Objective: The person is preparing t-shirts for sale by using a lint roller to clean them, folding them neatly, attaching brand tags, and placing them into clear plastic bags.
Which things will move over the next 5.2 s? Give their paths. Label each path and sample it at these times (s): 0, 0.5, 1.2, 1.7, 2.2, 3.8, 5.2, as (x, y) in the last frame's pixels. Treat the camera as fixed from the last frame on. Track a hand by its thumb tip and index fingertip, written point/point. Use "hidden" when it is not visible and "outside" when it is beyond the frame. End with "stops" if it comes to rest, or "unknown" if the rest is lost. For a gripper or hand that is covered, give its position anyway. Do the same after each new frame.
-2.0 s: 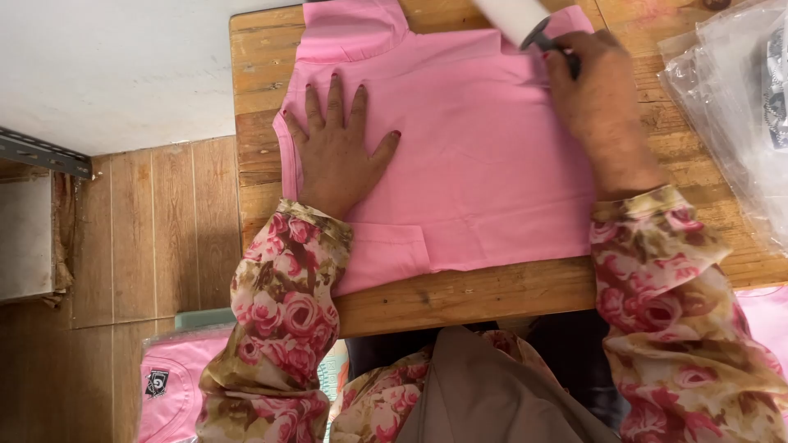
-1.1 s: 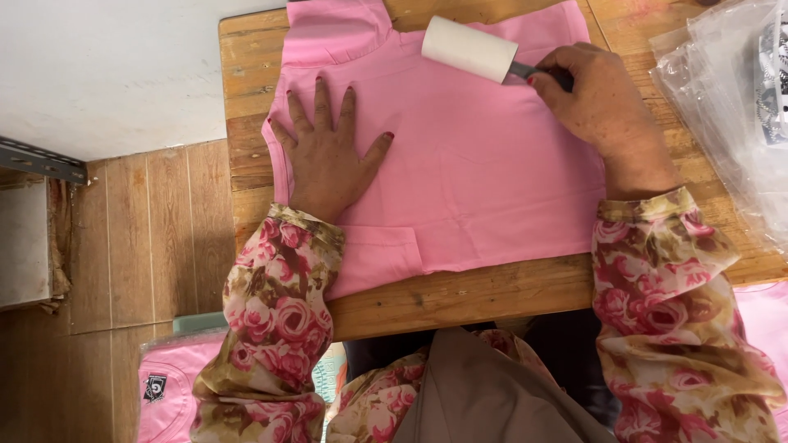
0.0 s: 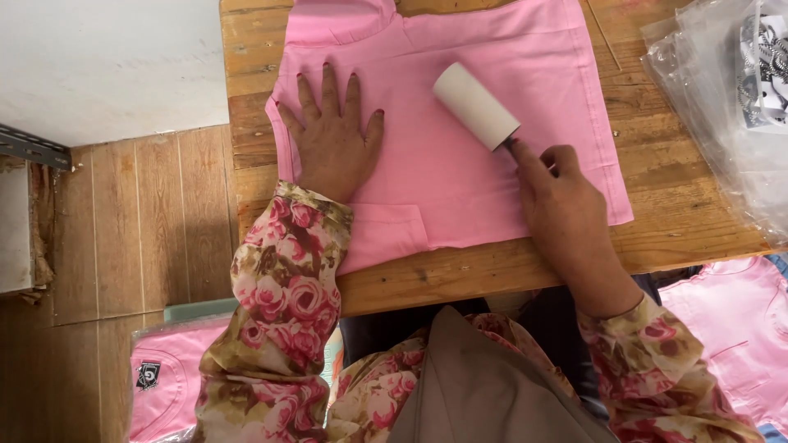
white lint roller with dark handle: (483, 113) (584, 53) (495, 149) (610, 114) (536, 164) (637, 62) hidden
right hand: (520, 176)/(517, 140) (611, 126)/(609, 93) (539, 221)/(534, 186) (638, 209)/(638, 170) (581, 236)/(578, 206) (670, 149)/(678, 103) outside

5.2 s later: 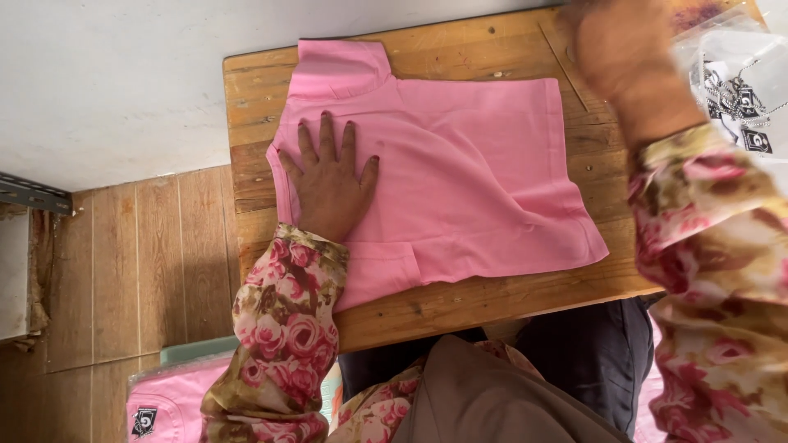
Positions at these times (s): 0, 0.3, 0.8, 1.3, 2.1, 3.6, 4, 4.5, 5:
pink pocket t-shirt: (428, 178) (429, 180) (388, 210) (470, 133) (464, 158) (448, 153) (437, 150) stops
white lint roller with dark handle: hidden (605, 32) (605, 32) (605, 32) (605, 32) (605, 32) (600, 35) (584, 19) (392, 110)
left hand: (373, 160)/(347, 125) (374, 154)/(349, 118) (373, 163)/(374, 150) (428, 120)/(449, 85) (279, 143)/(268, 121) (442, 186)/(421, 139) (431, 176)/(407, 133) (433, 179)/(408, 137) (426, 174)/(370, 139)
right hand: (560, 52)/(551, 46) (526, 92)/(528, 86) (439, 229)/(422, 218) (515, 160)/(478, 180) (615, 105)/(645, 54) (467, 168)/(467, 120) (586, 50)/(591, 25) outside (448, 145)/(437, 125)

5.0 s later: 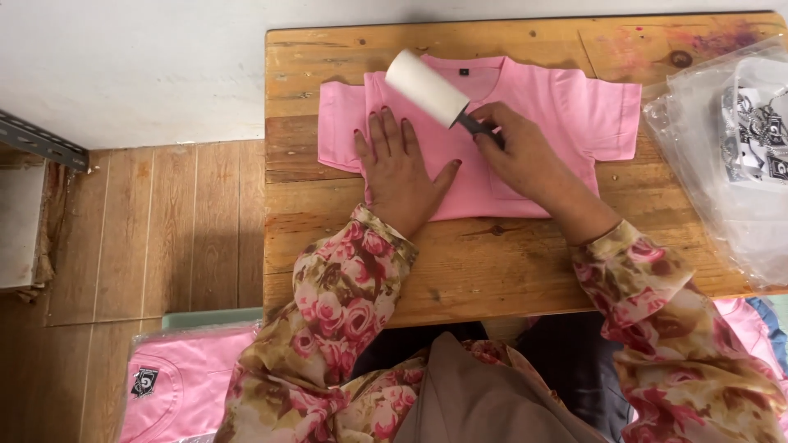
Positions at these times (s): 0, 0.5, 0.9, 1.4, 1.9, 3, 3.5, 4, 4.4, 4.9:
pink pocket t-shirt: (478, 141) (478, 141) (478, 141) (478, 141) (478, 141) (478, 141) (478, 141) (478, 141) (471, 140) (507, 138)
white lint roller with dark handle: (435, 95) (447, 78) (519, 70) (551, 105) (517, 175) (627, 64) (538, 40) outside stops
left hand: (456, 165)/(403, 124) (458, 165)/(404, 124) (461, 161)/(414, 115) (469, 172)/(426, 125) (470, 170)/(426, 124) (489, 199)/(475, 136) (491, 211)/(481, 160) (497, 215)/(487, 156) (494, 215)/(482, 160) (490, 227)/(485, 165)
right hand: (481, 138)/(473, 117) (491, 109)/(484, 101) (554, 132)/(547, 116) (587, 154)/(582, 131) (564, 227)/(556, 193) (673, 97)/(671, 70) (697, 124)/(648, 185) (598, 35)/(599, 34) (600, 100)/(604, 109) (728, 135)/(761, 109)

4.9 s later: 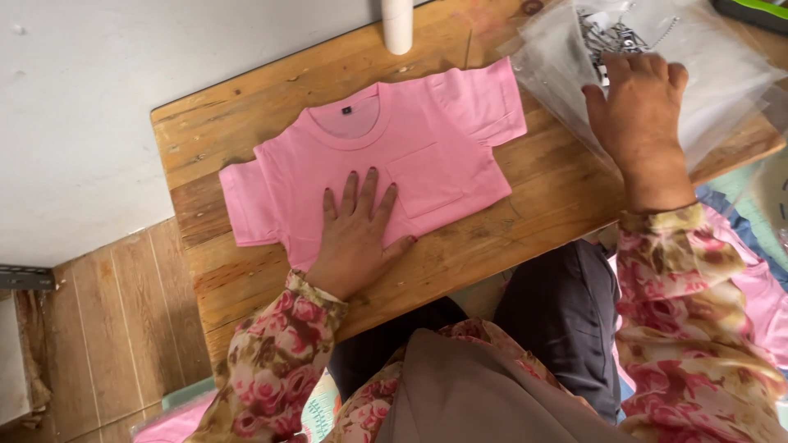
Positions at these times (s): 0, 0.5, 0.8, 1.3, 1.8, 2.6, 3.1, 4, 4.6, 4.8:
black brand tag on ball chain: hidden hidden hidden (633, 81) (691, 61) (692, 43) (608, 46) (381, 139) (369, 143) (365, 145)
left hand: (411, 239)/(389, 184) (545, 153)/(555, 113) (591, 100)/(612, 69) (601, 77)/(611, 65) (610, 45)/(611, 49) (614, 57)/(616, 57) (521, 36)/(525, 15) (323, 135)/(326, 121) (324, 128)/(327, 112) (326, 129)/(328, 113)
right hand: (591, 89)/(608, 58) (649, 97)/(639, 83) (608, 111)/(619, 70) (648, 77)/(642, 67) (694, 60)/(698, 37) (695, 28)/(693, 27) (619, 29)/(613, 23) (376, 127)/(365, 121) (364, 177)/(348, 173) (352, 163)/(350, 161)

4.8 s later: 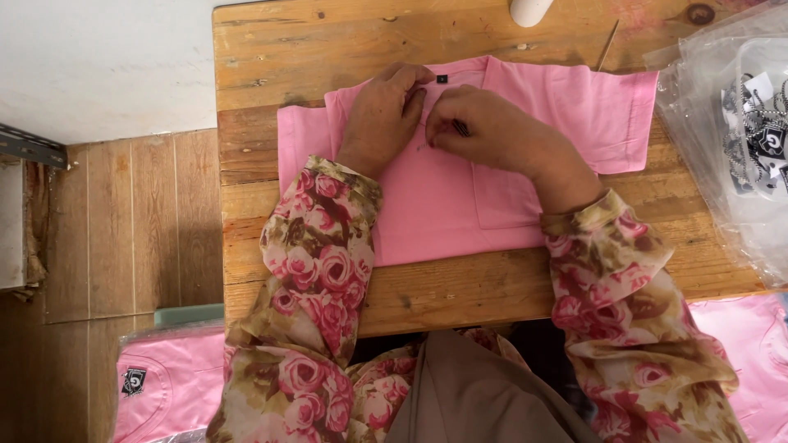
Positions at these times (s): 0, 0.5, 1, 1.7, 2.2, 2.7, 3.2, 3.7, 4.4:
pink pocket t-shirt: (453, 169) (453, 169) (453, 169) (453, 169) (462, 159) (465, 160) (466, 162) stops
black brand tag on ball chain: (459, 127) (498, 84) (468, 125) (470, 118) (468, 124) (471, 124) stops
left hand: (420, 95)/(428, 77) (422, 95)/(428, 83) (423, 97)/(431, 83) (429, 94)/(448, 77) (445, 71)/(450, 60) (449, 69)/(451, 60) (444, 75)/(450, 47) (446, 78)/(450, 47) (450, 79)/(453, 53)
right hand: (437, 144)/(435, 140) (505, 39)/(508, 25) (515, 38)/(518, 31) (496, 52)/(488, 51) (475, 78)/(475, 78) (475, 76)/(476, 73) stops

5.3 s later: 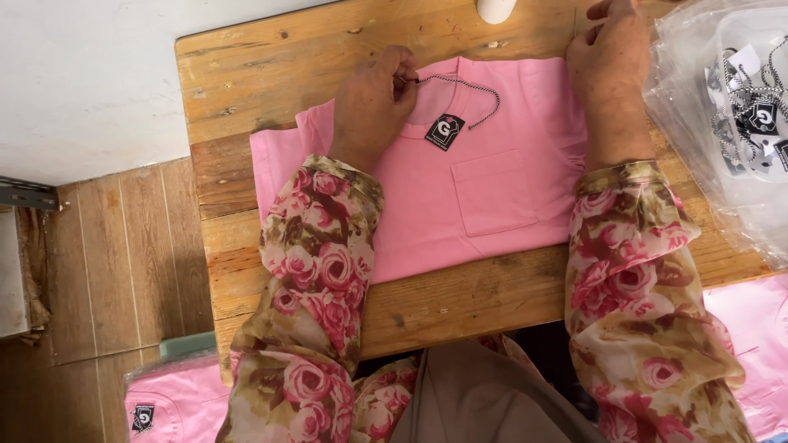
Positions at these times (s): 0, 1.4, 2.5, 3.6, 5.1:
thin wooden stick: (575, 23) (542, 70) stops
left hand: (409, 87)/(410, 63) (410, 89)/(410, 66) (390, 87)/(391, 73) (397, 90)/(397, 83) (351, 84)/(345, 91)
right hand: (591, 43)/(593, 18) (453, 85)/(447, 80) (441, 85)/(438, 84) (451, 82)/(446, 80) (489, 86)/(473, 79)

